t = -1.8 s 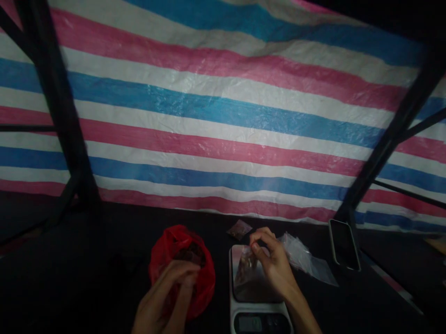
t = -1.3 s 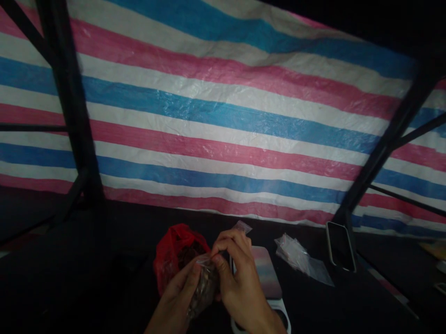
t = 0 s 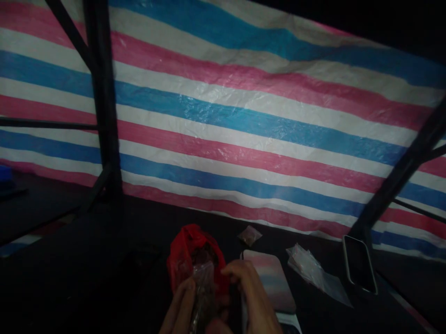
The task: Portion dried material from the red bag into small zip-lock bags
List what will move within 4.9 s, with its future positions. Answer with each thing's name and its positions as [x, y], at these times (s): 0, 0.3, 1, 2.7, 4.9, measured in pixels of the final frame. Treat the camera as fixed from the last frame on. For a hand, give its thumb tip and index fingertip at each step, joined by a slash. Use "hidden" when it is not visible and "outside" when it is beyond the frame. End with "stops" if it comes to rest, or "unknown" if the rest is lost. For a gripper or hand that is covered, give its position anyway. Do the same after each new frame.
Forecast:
small zip-lock bag of dried material: [203, 292] [208, 276] [212, 271] [201, 289] [277, 285]
right hand: [214, 302]/[215, 276] [219, 295]/[216, 283] [225, 264]/[222, 260] [226, 307]/[211, 297] [278, 254]/[275, 252]

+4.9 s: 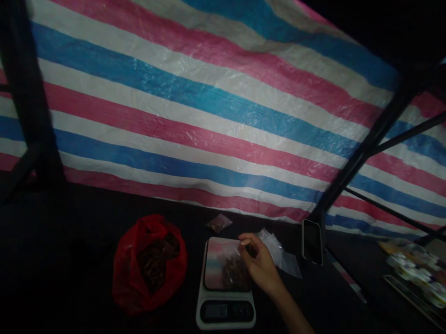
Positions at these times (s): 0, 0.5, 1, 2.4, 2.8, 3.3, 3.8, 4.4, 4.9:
small zip-lock bag of dried material: [236, 270] [235, 271] [228, 269] [221, 269] [221, 265] [227, 266] [225, 264] [223, 265] [224, 261]
right hand: [240, 241]/[239, 239] [238, 243]/[237, 242] [235, 242]/[234, 239] [230, 245]/[230, 234] [234, 242]/[233, 231] [243, 239]/[239, 237] [239, 240]/[233, 240] [234, 246]/[229, 241] [237, 242]/[233, 234]

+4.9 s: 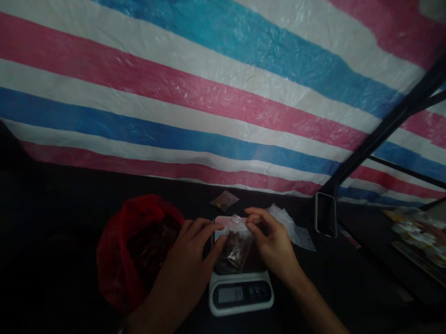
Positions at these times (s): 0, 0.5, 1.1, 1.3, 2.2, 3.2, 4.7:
small zip-lock bag of dried material: [234, 245] [239, 240] [230, 233] [230, 236] [232, 240] [216, 249] [100, 227]
left hand: [221, 237]/[226, 232] [224, 244]/[228, 243] [215, 229]/[218, 228] [209, 222]/[210, 218] [203, 218]/[204, 214] [216, 248]/[220, 262] [115, 215]/[121, 217]
right hand: [248, 223]/[243, 214] [251, 220]/[247, 213] [244, 224]/[242, 221] [248, 227]/[244, 224] [252, 225]/[248, 232] [206, 256]/[226, 252] [173, 243]/[160, 236]

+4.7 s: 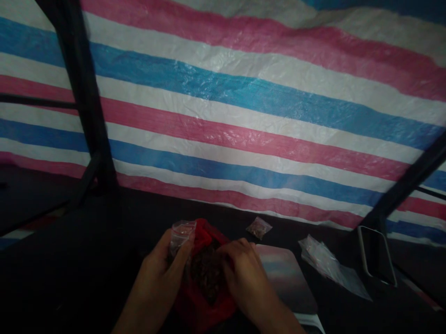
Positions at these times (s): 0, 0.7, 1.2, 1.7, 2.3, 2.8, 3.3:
small zip-lock bag of dried material: [182, 243] [180, 255] [204, 254] [213, 252] [213, 249] [277, 271] [281, 268]
pinch of dried material: hidden [206, 275] [222, 240] [217, 247] hidden hidden hidden
left hand: [197, 235]/[192, 237] [191, 244]/[191, 243] [202, 256]/[204, 240] [213, 256]/[211, 238] [212, 250]/[209, 221] [232, 268]/[236, 237] [191, 237]/[197, 225]
right hand: [224, 265]/[213, 257] [217, 274]/[201, 266] [224, 247]/[219, 234] [234, 243]/[213, 234] [228, 243]/[221, 245] [295, 253]/[291, 261] [225, 303]/[227, 297]

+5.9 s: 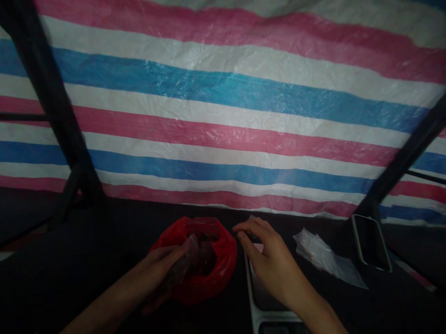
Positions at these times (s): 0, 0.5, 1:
small zip-lock bag of dried material: hidden [184, 251] [224, 254]
right hand: [239, 233]/[230, 232] [241, 236]/[231, 235] [242, 237]/[234, 243]

